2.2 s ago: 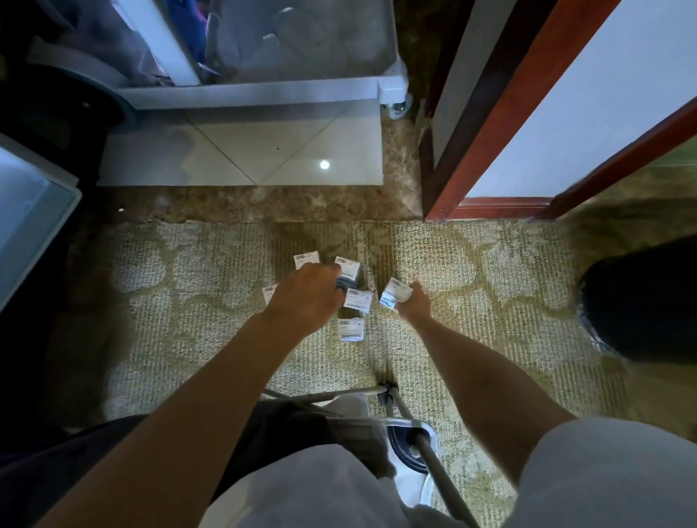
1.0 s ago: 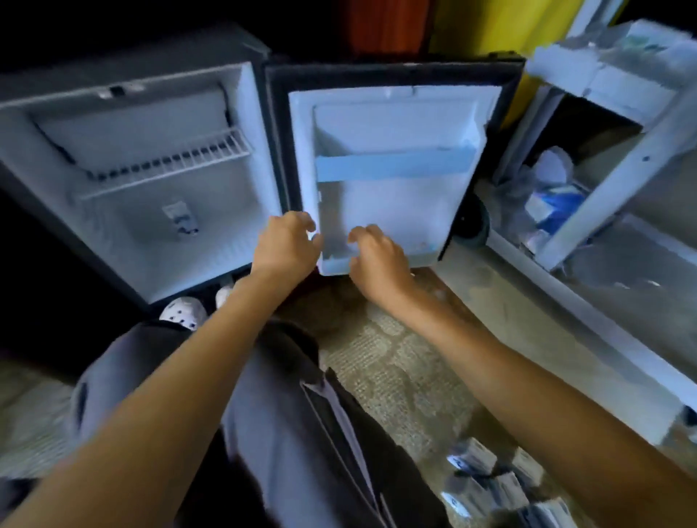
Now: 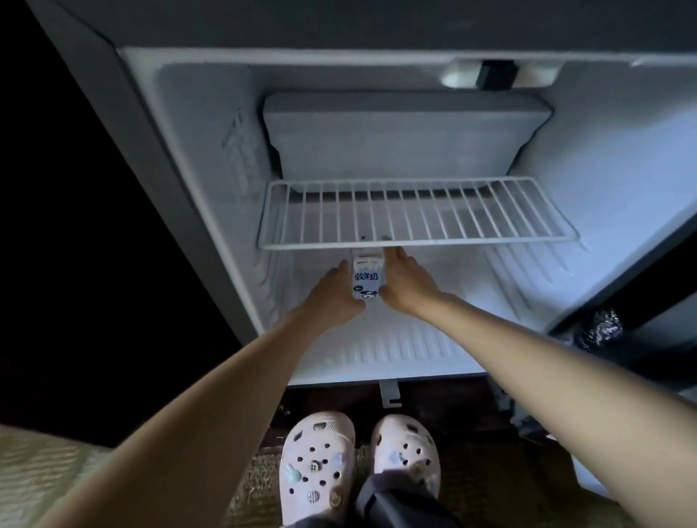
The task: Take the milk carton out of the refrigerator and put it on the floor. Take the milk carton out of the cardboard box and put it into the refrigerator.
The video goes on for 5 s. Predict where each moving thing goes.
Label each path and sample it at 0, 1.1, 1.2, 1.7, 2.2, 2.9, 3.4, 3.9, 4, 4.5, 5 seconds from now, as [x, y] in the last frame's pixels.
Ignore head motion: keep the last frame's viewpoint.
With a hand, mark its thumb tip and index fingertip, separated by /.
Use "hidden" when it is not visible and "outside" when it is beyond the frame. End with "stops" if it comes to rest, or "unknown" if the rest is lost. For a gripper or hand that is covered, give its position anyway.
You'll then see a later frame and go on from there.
small blue-white milk carton: [368, 275] outside hidden hidden hidden hidden hidden hidden hidden hidden hidden
left hand: [361, 302]/[354, 265] outside outside unknown
right hand: [385, 286]/[384, 238] outside unknown

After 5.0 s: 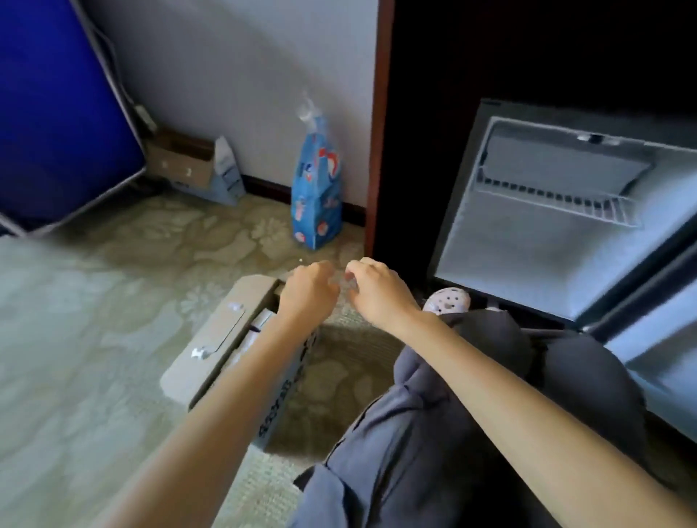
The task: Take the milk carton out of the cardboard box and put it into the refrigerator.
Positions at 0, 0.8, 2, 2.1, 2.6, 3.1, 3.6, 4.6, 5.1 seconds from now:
small blue-white milk carton: hidden [222, 377] [221, 368] [216, 363] [270, 296] [478, 233] [542, 174] [520, 161] [513, 165]
small blue-white milk carton: hidden [229, 358] [228, 353] [227, 347] [298, 282] [522, 236] [576, 176] [552, 179] [549, 176]
left hand: [328, 279]/[331, 274] [208, 392]/[214, 388] [226, 365]/[207, 365] [222, 358]/[201, 359] [280, 287]/[261, 276] [475, 229]/[471, 210] [531, 177]/[536, 160] [523, 170]/[514, 147] [508, 174]/[498, 151]
right hand: [352, 283]/[349, 276] [246, 362]/[237, 350] [237, 340]/[229, 341] [235, 334]/[231, 335] [297, 279]/[304, 261] [527, 237]/[542, 229] [588, 205]/[595, 190] [546, 187]/[557, 166] [543, 188]/[548, 172]

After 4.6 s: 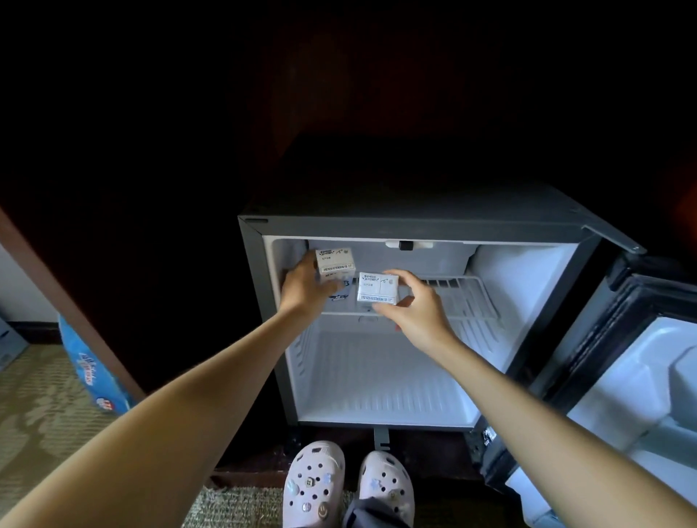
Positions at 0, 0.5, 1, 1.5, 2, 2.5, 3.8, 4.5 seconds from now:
small blue-white milk carton: [377, 293] [379, 277] [378, 268] [369, 263] [362, 261] stops
left hand: [342, 284]/[325, 255] [335, 282]/[317, 253] [357, 282]/[325, 258] [346, 289]/[331, 257] [345, 285]/[328, 260] [319, 303]/[309, 262] outside outside
right hand: [374, 305]/[379, 273] [378, 295]/[378, 271] [377, 286]/[383, 255] [371, 280]/[376, 253] [362, 279]/[369, 252] [359, 284]/[377, 265] outside outside

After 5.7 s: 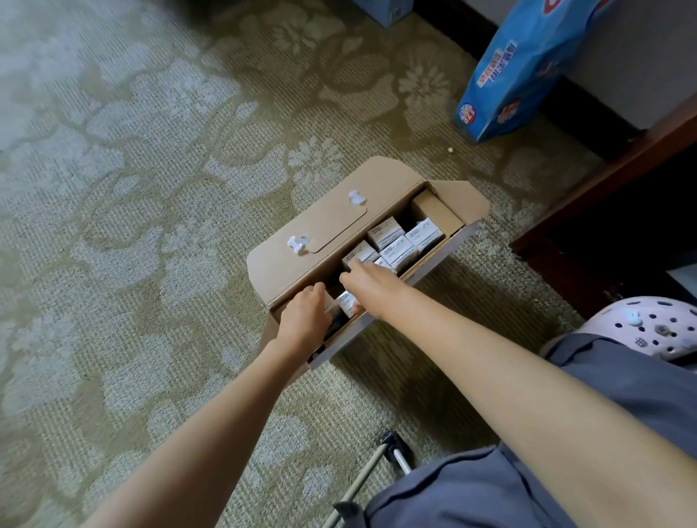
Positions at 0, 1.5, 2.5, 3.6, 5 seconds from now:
small blue-white milk carton: [351, 304] [462, 220] outside outside outside
small blue-white milk carton: [331, 312] [406, 205] outside outside outside
left hand: [335, 301]/[321, 295] [393, 199]/[408, 155] outside outside outside
right hand: [363, 292]/[352, 280] [463, 226]/[471, 184] outside outside outside

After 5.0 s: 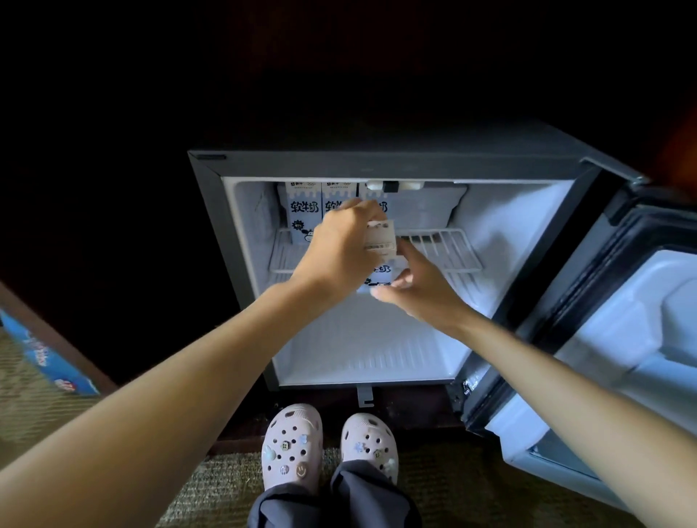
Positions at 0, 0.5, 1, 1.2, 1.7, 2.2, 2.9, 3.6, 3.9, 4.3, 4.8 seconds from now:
small blue-white milk carton: [379, 254] [429, 222] [408, 214] stops
left hand: [371, 247]/[384, 222] [367, 254]/[376, 226] [345, 242]/[360, 246] [342, 247]/[362, 242] [352, 258]/[371, 233] [286, 284]/[310, 264] outside outside outside outside outside
right hand: [372, 285]/[370, 246] [415, 232]/[428, 215] [407, 221]/[412, 198] [406, 219]/[407, 199] [406, 226]/[404, 224] [359, 296]/[352, 266] outside outside outside outside outside

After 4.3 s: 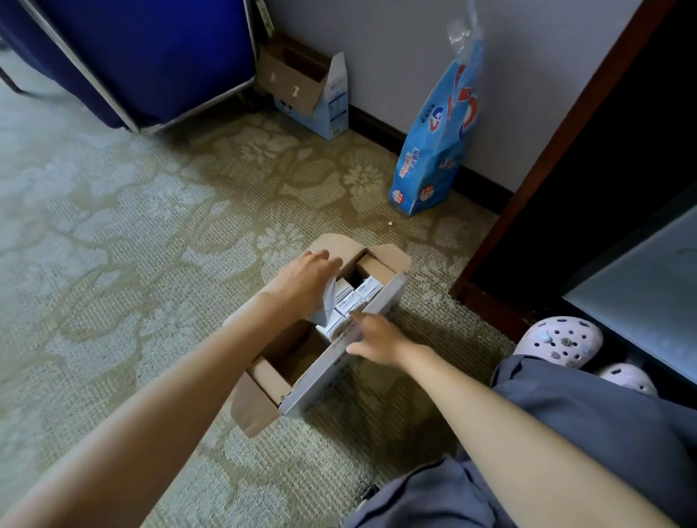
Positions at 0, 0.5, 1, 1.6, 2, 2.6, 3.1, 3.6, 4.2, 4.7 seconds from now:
small blue-white milk carton: [326, 298] [575, 231] outside outside outside outside outside outside hidden hidden
left hand: [327, 304]/[333, 269] [573, 224]/[602, 204] outside outside outside outside outside [452, 218]/[452, 217] [336, 322]/[323, 311] [330, 338]/[317, 333]
right hand: [349, 344]/[347, 323] [537, 252]/[561, 229] outside outside outside outside outside [501, 257]/[485, 252] [369, 310]/[361, 301] [344, 311]/[356, 295]

